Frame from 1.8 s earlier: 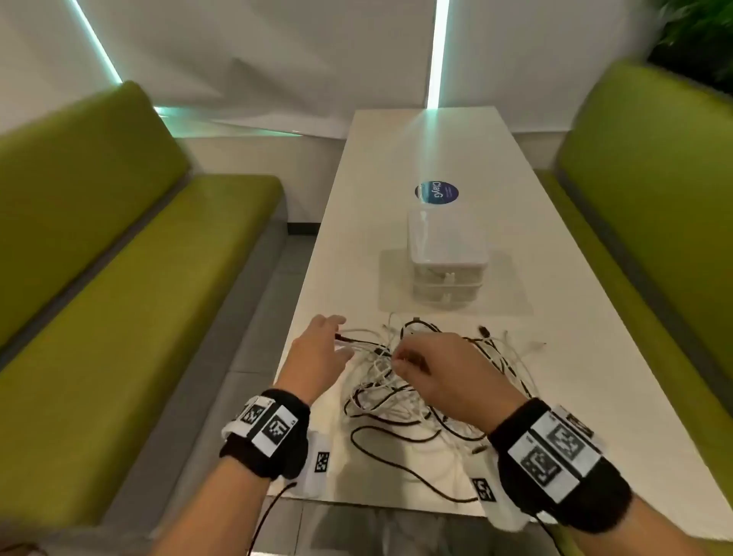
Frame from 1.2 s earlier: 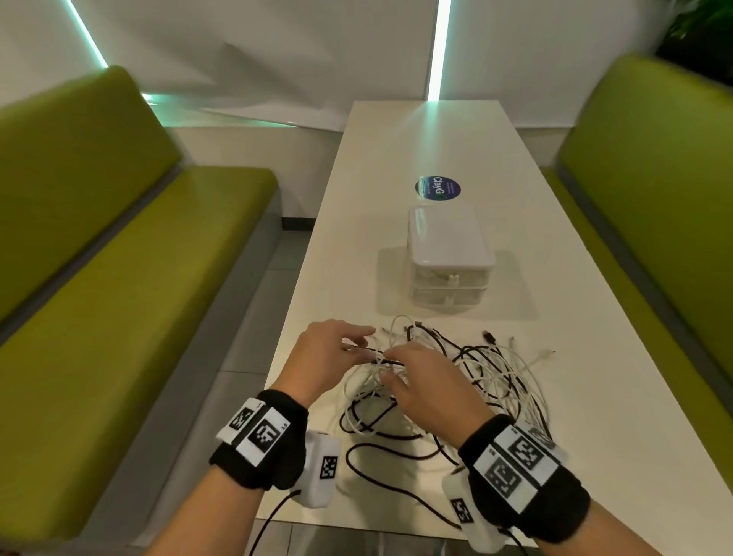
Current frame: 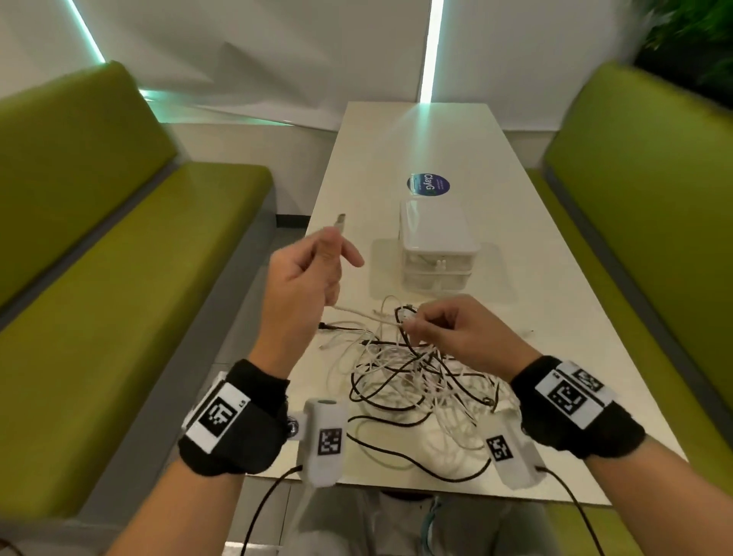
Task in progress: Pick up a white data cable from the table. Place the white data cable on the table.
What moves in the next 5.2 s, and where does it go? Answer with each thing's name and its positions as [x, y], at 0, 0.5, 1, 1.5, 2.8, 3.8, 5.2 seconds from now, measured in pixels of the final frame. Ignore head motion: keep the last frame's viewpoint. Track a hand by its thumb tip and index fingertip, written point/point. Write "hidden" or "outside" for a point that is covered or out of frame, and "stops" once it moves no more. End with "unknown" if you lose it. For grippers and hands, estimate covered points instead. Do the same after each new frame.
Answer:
white data cable: [355, 312] [409, 293] [367, 212] [414, 334] [405, 356] [288, 369] [309, 318]
left hand: [328, 227]/[357, 263] [426, 287]/[411, 324] [317, 229]/[347, 243] [422, 301]/[433, 321] [403, 354]/[399, 357] [398, 361]/[401, 362] [309, 316]/[321, 330]
right hand: [403, 320]/[417, 348] [421, 275]/[435, 312] [421, 293]/[439, 329] [416, 331]/[426, 358] [406, 365]/[415, 385] [411, 370]/[406, 371] [396, 360]/[410, 371]

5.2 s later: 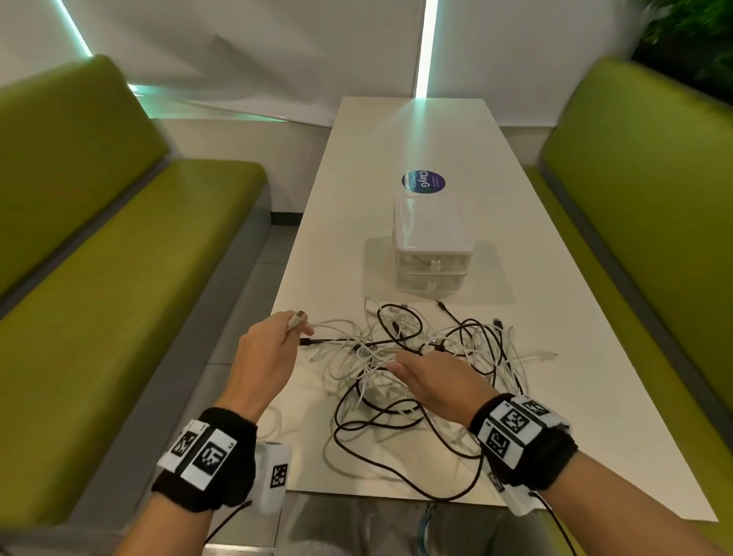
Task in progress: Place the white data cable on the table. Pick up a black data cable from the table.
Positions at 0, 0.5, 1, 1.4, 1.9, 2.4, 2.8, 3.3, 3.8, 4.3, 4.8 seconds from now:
white data cable: [298, 322] [292, 312] [266, 310] [221, 330] [243, 312] [293, 319] [306, 281] [340, 301] [340, 310] [332, 318] [288, 293]
white data cable: [341, 323] [341, 323] [341, 323] [341, 323] [341, 323] [329, 320] [348, 300] [359, 302] [362, 333] [350, 328] [338, 336]
left hand: [297, 320]/[311, 334] [340, 336]/[360, 322] [253, 316]/[254, 324] [209, 333]/[205, 347] [245, 308]/[255, 321] [295, 327]/[296, 335] [326, 289]/[320, 297] [381, 299]/[374, 302] [355, 281]/[405, 309] [364, 289]/[408, 323] [309, 256]/[333, 320]
right hand: [388, 365]/[403, 375] [358, 355]/[373, 360] [358, 356]/[357, 343] [357, 359]/[358, 358] [358, 361]/[356, 359] [360, 361]/[357, 359] [370, 327]/[368, 302] [387, 331]/[365, 317] [360, 350]/[358, 353] [356, 345]/[343, 333] [358, 339]/[365, 355]

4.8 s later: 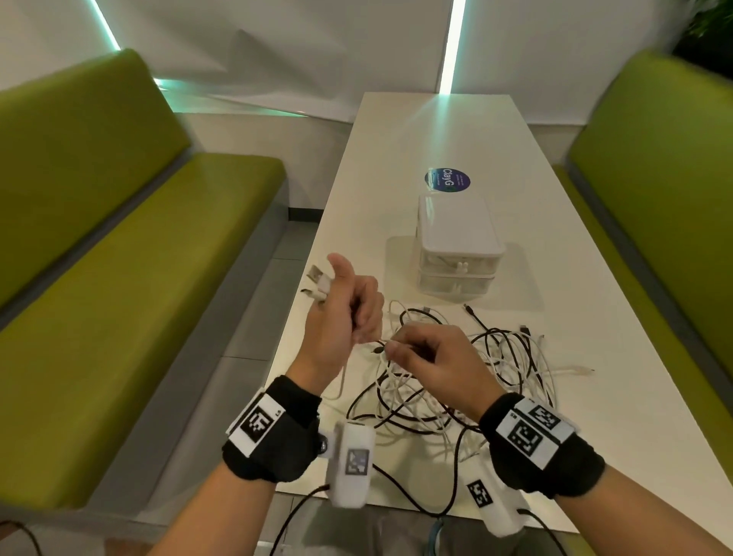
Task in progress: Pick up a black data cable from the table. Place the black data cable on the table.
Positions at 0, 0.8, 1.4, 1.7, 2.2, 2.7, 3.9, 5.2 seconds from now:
white data cable: [316, 295] [322, 311] [404, 365] [366, 325] [388, 330] [334, 302] [351, 327] [379, 361]
white data cable: [366, 342] [364, 321] [411, 357] [386, 329] [324, 308] [366, 321] [270, 342] [312, 318]
left hand: [340, 256]/[362, 324] [345, 285]/[323, 332] [406, 354]/[398, 369] [381, 306]/[357, 340] [375, 332]/[404, 318] [328, 299]/[331, 318] [335, 322]/[361, 314] [362, 353]/[381, 345]
right hand: [385, 344]/[391, 361] [394, 341]/[410, 366] [413, 362]/[407, 369] [404, 341]/[421, 363] [405, 351]/[418, 373] [412, 354]/[429, 374] [416, 357]/[434, 374] [408, 364]/[421, 373]

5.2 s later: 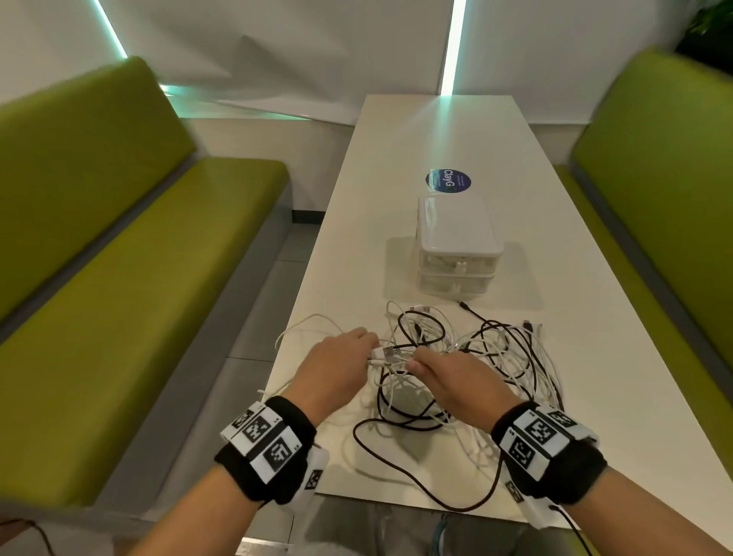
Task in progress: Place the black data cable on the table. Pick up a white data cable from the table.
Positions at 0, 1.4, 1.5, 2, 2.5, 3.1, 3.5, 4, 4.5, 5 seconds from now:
white data cable: [378, 360] [319, 333] [325, 342] [328, 345] [369, 332] [380, 325] [354, 294] [363, 298] [376, 336] [302, 278]
white data cable: [312, 318] [320, 325] [325, 335] [328, 337] [369, 323] [382, 320] [357, 290] [365, 293] [379, 332] [303, 272]
black data cable: [358, 347] [358, 347] [358, 347] [359, 344] [393, 344] [384, 332] [384, 320] [380, 343] [389, 358] [357, 310]
left hand: [361, 351]/[380, 344] [301, 336]/[309, 345] [313, 346]/[309, 357] [334, 355]/[316, 361] [393, 339]/[384, 338] [412, 314]/[405, 330] [373, 278]/[387, 325] [385, 288]/[394, 314] [397, 332]/[366, 373] [321, 264]/[334, 302]
right hand: [407, 362]/[420, 372] [408, 370]/[425, 383] [408, 370]/[427, 384] [406, 369]/[420, 378] [389, 357]/[383, 342] [390, 354]/[377, 347] [384, 337]/[385, 343] [383, 343]/[386, 351] [384, 362]/[384, 367] [369, 351]/[381, 368]

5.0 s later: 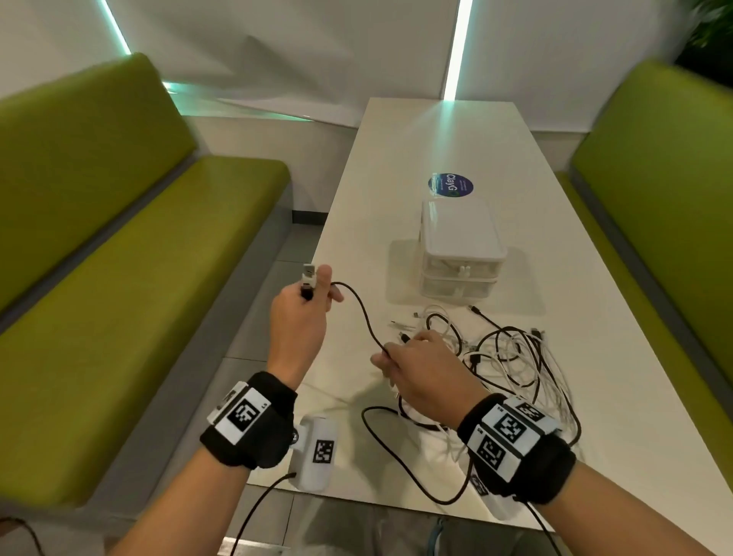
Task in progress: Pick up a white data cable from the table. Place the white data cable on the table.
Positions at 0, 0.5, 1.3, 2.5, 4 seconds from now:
white data cable: [308, 279] [375, 339] [304, 303] [353, 327] [369, 308]
white data cable: [309, 273] [378, 335] [307, 299] [356, 323] [373, 305]
black data cable: [364, 312] [379, 348] [352, 324] [358, 395] [400, 316]
left hand: [327, 265]/[340, 304] [382, 338]/[380, 356] [307, 287]/[326, 269] [337, 336]/[364, 335] [367, 307]/[368, 311]
right hand: [373, 354]/[385, 370] [387, 351]/[380, 349] [395, 348]/[411, 366] [420, 379]/[422, 372] [440, 339]/[449, 361]

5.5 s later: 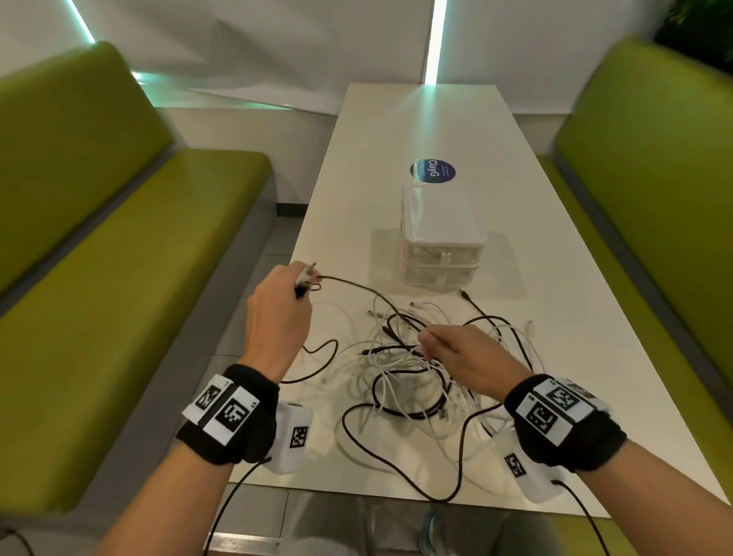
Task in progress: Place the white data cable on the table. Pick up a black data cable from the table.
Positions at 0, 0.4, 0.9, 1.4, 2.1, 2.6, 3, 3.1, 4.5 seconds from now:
white data cable: [306, 277] [382, 331] [349, 306] [332, 300] [239, 285] [216, 300] [244, 285] [263, 290] [290, 298]
white data cable: [308, 273] [385, 328] [352, 302] [335, 296] [241, 280] [218, 295] [243, 279] [264, 284] [289, 289]
black data cable: [361, 287] [342, 258] [297, 265] [284, 258] [294, 325] [285, 333] [255, 346] [260, 305] [288, 312]
thin white data cable: hidden hidden hidden hidden [339, 353] [339, 353] [339, 353] [339, 353] [360, 338]
left hand: [300, 276]/[315, 279] [361, 335]/[415, 294] [338, 311]/[357, 313] [317, 310]/[338, 305] [231, 296]/[233, 295] [208, 316]/[215, 311] [253, 275]/[265, 308] [273, 278]/[281, 310] [307, 288]/[338, 303]
right hand: [421, 332]/[432, 361] [408, 329]/[411, 356] [430, 334]/[420, 340] [426, 346]/[412, 344] [389, 347]/[381, 343] [374, 352]/[370, 349] [376, 356]/[371, 349] [376, 356]/[370, 347] [341, 311]/[336, 309]

